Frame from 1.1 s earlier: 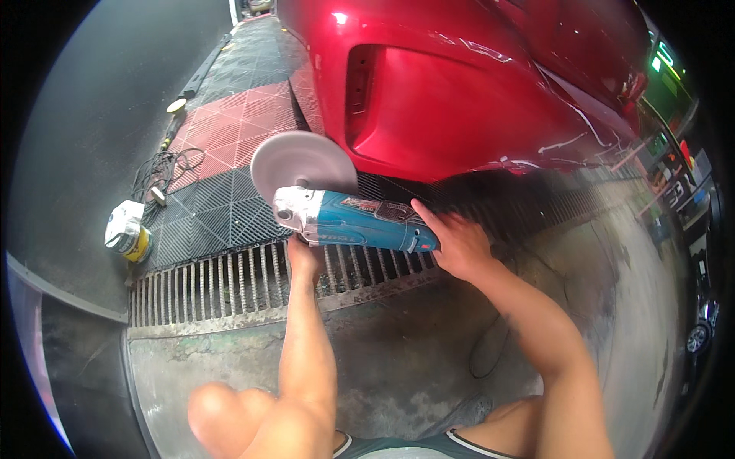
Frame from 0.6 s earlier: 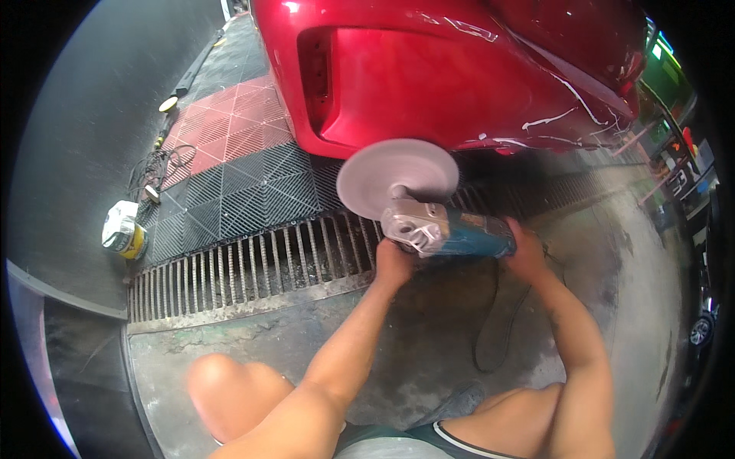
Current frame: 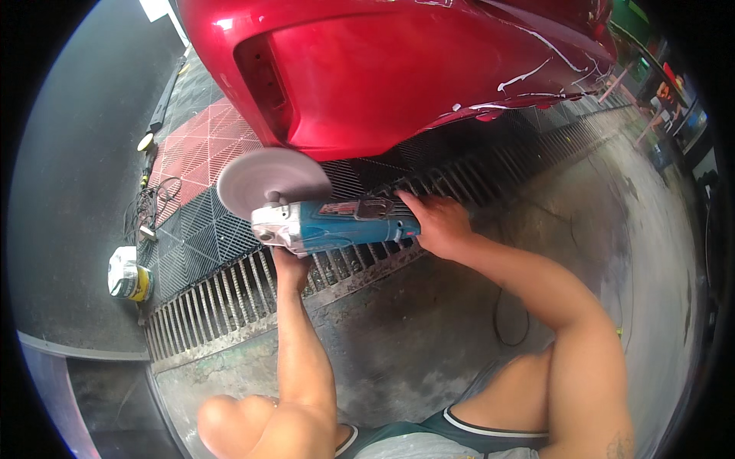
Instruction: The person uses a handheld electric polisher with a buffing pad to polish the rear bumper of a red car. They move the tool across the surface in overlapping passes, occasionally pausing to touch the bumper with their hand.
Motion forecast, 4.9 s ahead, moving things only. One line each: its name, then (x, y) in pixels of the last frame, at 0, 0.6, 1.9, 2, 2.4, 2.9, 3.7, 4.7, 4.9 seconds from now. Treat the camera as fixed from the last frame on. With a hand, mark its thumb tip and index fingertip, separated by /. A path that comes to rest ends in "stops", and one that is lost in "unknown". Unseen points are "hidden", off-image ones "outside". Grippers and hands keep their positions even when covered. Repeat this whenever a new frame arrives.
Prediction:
teal electric polisher with buffing pad: (308, 220) (406, 198) (405, 179) (383, 193) (403, 206) (526, 162) (440, 204) (404, 222) (384, 232)
left hand: (306, 240)/(294, 222) (400, 228)/(390, 212) (344, 290)/(314, 210) (318, 299)/(300, 233) (338, 301)/(316, 237) (454, 253)/(444, 176) (365, 299)/(344, 238) (349, 308)/(326, 251) (347, 321)/(317, 274)
right hand: (422, 229)/(401, 192) (495, 220)/(490, 183) (403, 221)/(413, 182) (383, 241)/(381, 199) (420, 241)/(390, 201) (539, 187)/(501, 148) (456, 240)/(417, 192) (424, 256)/(388, 211) (401, 271)/(374, 225)

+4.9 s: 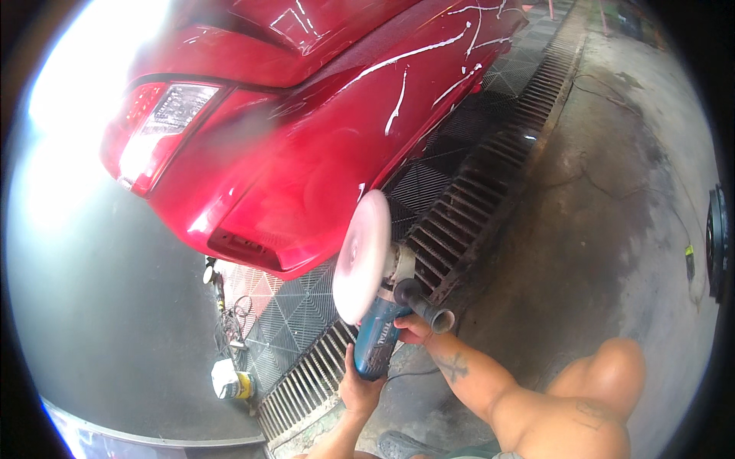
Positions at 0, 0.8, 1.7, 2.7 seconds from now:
teal electric polisher with buffing pad: (381, 296) (438, 207) (373, 312) (320, 285)
left hand: (386, 372)/(346, 345) (410, 310)/(373, 267) (385, 382)/(347, 357) (373, 352)/(335, 328)
right hand: (393, 326)/(368, 296) (458, 228)/(413, 209) (386, 340)/(363, 315) (331, 330)/(356, 273)

